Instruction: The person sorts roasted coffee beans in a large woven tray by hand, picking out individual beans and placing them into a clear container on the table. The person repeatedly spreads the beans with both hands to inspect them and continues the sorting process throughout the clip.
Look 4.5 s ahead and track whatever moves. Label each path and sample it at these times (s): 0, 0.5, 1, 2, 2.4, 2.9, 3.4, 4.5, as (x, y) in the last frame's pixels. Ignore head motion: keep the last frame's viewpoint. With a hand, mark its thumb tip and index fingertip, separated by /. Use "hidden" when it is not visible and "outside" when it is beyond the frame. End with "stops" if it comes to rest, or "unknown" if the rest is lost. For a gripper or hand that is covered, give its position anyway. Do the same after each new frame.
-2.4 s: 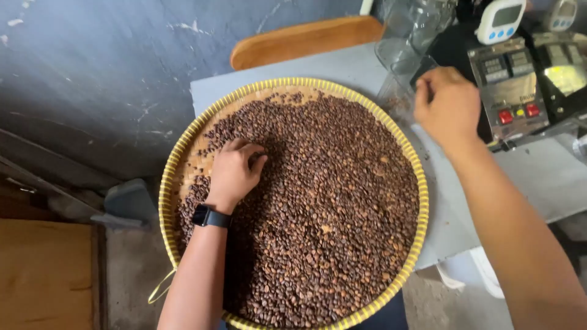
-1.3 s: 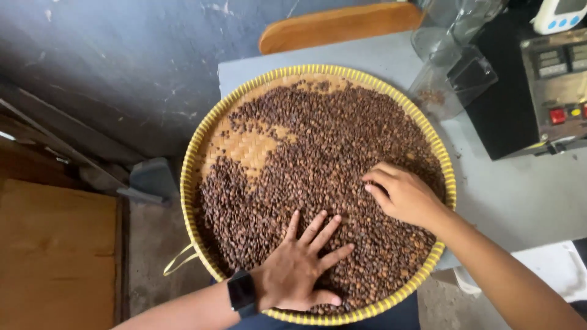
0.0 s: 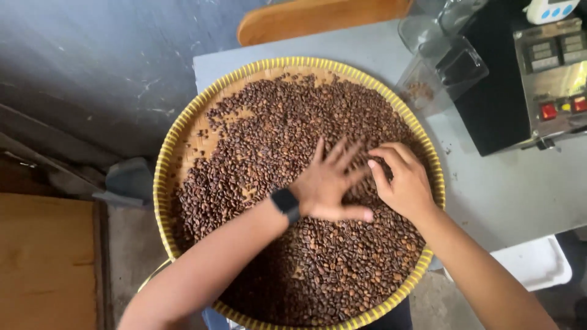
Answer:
left hand: (377, 220)/(372, 167) (280, 264)/(269, 200) (310, 151)/(288, 102) (305, 195)/(297, 150) (282, 139)/(264, 104) (277, 142)/(261, 116) stops
right hand: (370, 164)/(369, 152) (368, 165)/(367, 157) (369, 164)/(369, 154) (373, 167)/(370, 158) (361, 172)/(359, 166) (366, 166)/(365, 163) (454, 61)/(455, 61) (340, 142)/(332, 139)

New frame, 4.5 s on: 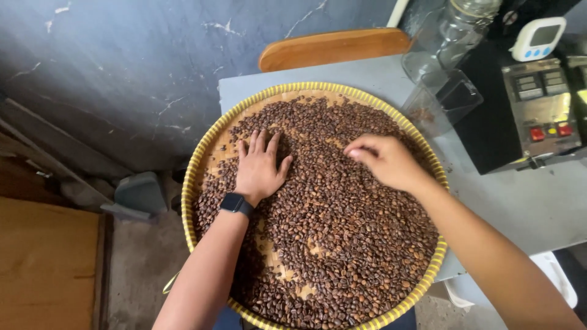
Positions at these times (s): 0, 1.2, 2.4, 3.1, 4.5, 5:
right hand: (353, 155)/(346, 152) (360, 144)/(355, 140) (396, 116)/(395, 118) (433, 96)/(438, 90) (335, 134)/(335, 133) (458, 93)/(458, 90)

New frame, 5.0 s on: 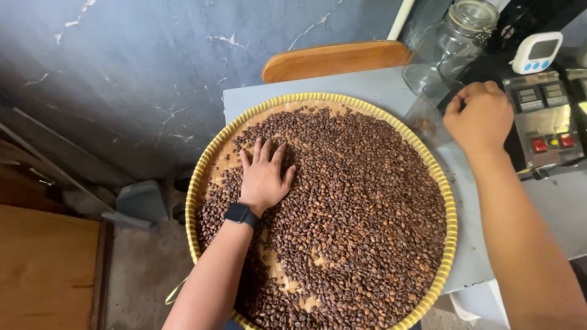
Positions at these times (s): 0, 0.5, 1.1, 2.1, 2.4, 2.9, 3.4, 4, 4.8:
right hand: (460, 104)/(460, 102) (351, 159)/(345, 159) (335, 184)/(332, 182) (439, 110)/(443, 104) (393, 189)/(384, 182) (358, 199)/(355, 196) (454, 107)/(456, 107) (424, 172)/(417, 173) (435, 160)/(433, 157)

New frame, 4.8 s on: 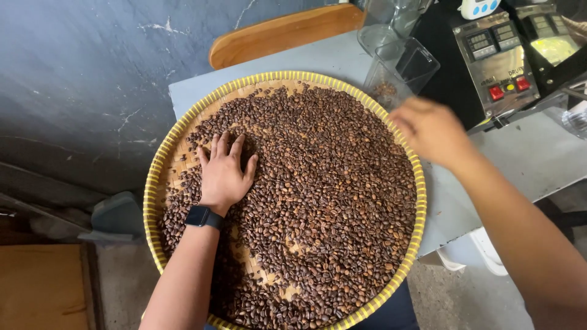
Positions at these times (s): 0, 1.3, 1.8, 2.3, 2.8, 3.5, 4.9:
left hand: (256, 156)/(243, 137) (354, 252)/(363, 205) (308, 170)/(292, 131) (348, 152)/(329, 109) (343, 257)/(354, 206) (265, 141)/(263, 121) (251, 142)/(238, 124)
right hand: (395, 124)/(393, 121) (357, 127)/(355, 121) (357, 130)/(354, 123) (362, 125)/(361, 117) (358, 129)/(353, 123) (310, 167)/(301, 166) (372, 78)/(373, 75)

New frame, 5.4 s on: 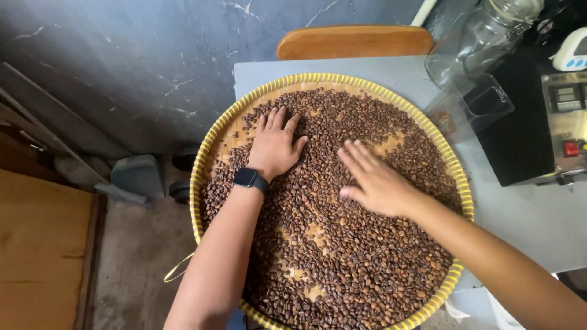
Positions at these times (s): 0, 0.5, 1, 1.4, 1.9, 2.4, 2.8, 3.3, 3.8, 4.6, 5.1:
left hand: (307, 138)/(298, 117) (294, 124)/(297, 109) (297, 128)/(297, 112) (298, 131)/(298, 114) (328, 151)/(315, 122) (397, 253)/(398, 198) (361, 188)/(351, 147) (317, 154)/(314, 128) (300, 136)/(309, 116) (293, 137)/(297, 118) (298, 138)/(299, 128)
right hand: (338, 191)/(339, 151) (314, 182)/(307, 176) (310, 180)/(307, 172) (341, 149)/(340, 147) (490, 100)/(492, 91) (371, 151)/(370, 137) (380, 152)/(378, 138) (377, 155)/(374, 143) (349, 142)/(347, 136) (486, 96)/(493, 86) (391, 197)/(398, 192)

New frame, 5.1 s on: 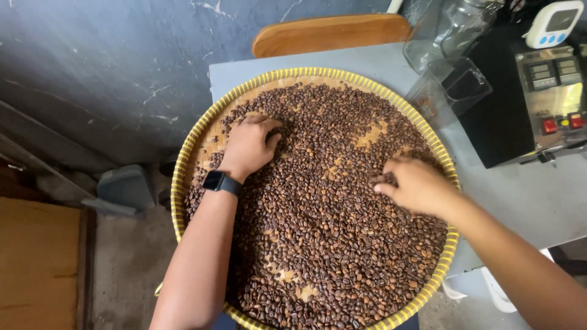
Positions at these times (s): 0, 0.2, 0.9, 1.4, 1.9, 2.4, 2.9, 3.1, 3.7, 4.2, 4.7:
pile of roasted coffee beans: (323, 202) (325, 200) (326, 203) (326, 198) (326, 209) (322, 216) (328, 211) (328, 213) (324, 214) (323, 210) (323, 209)
left hand: (280, 136)/(280, 126) (280, 136)/(281, 126) (280, 135)/(281, 123) (276, 133)/(279, 120) (298, 142)/(285, 120) (373, 199)/(357, 158) (298, 136)/(296, 121) (298, 143)/(276, 110) (355, 200)/(361, 193) (318, 163)/(324, 145) (330, 152)/(320, 155)
right hand: (378, 188)/(384, 181) (347, 207)/(336, 202) (336, 211)/(324, 203) (319, 124)/(314, 105) (324, 207)/(305, 200) (371, 161)/(365, 150) (384, 151)/(377, 144) (384, 150)/(379, 143) (378, 159)/(371, 154) (382, 171)/(372, 161) (386, 156)/(377, 146)

